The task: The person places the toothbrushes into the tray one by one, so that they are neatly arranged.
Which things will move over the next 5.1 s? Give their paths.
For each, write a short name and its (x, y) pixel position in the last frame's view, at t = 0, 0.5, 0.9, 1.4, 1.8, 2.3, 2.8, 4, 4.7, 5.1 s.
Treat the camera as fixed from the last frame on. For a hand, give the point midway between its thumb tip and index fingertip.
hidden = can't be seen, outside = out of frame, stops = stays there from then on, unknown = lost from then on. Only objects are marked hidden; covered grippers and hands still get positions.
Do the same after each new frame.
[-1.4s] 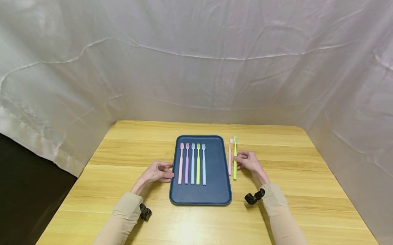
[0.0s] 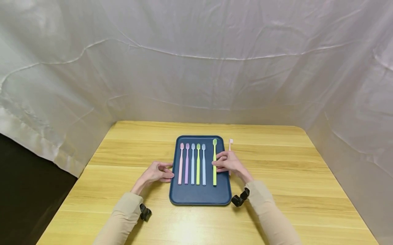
right hand: (215, 161) (212, 161) (210, 163) (210, 163) (210, 163) (211, 164) (210, 164) (210, 164) (216, 159) (230, 153)

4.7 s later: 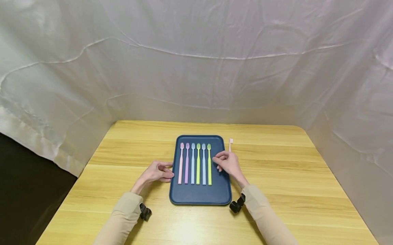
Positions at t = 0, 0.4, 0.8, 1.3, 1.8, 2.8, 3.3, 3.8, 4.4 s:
right hand: (216, 158) (230, 152) (231, 155) (233, 159) (233, 162) (234, 160) (234, 160) (233, 158) (229, 159)

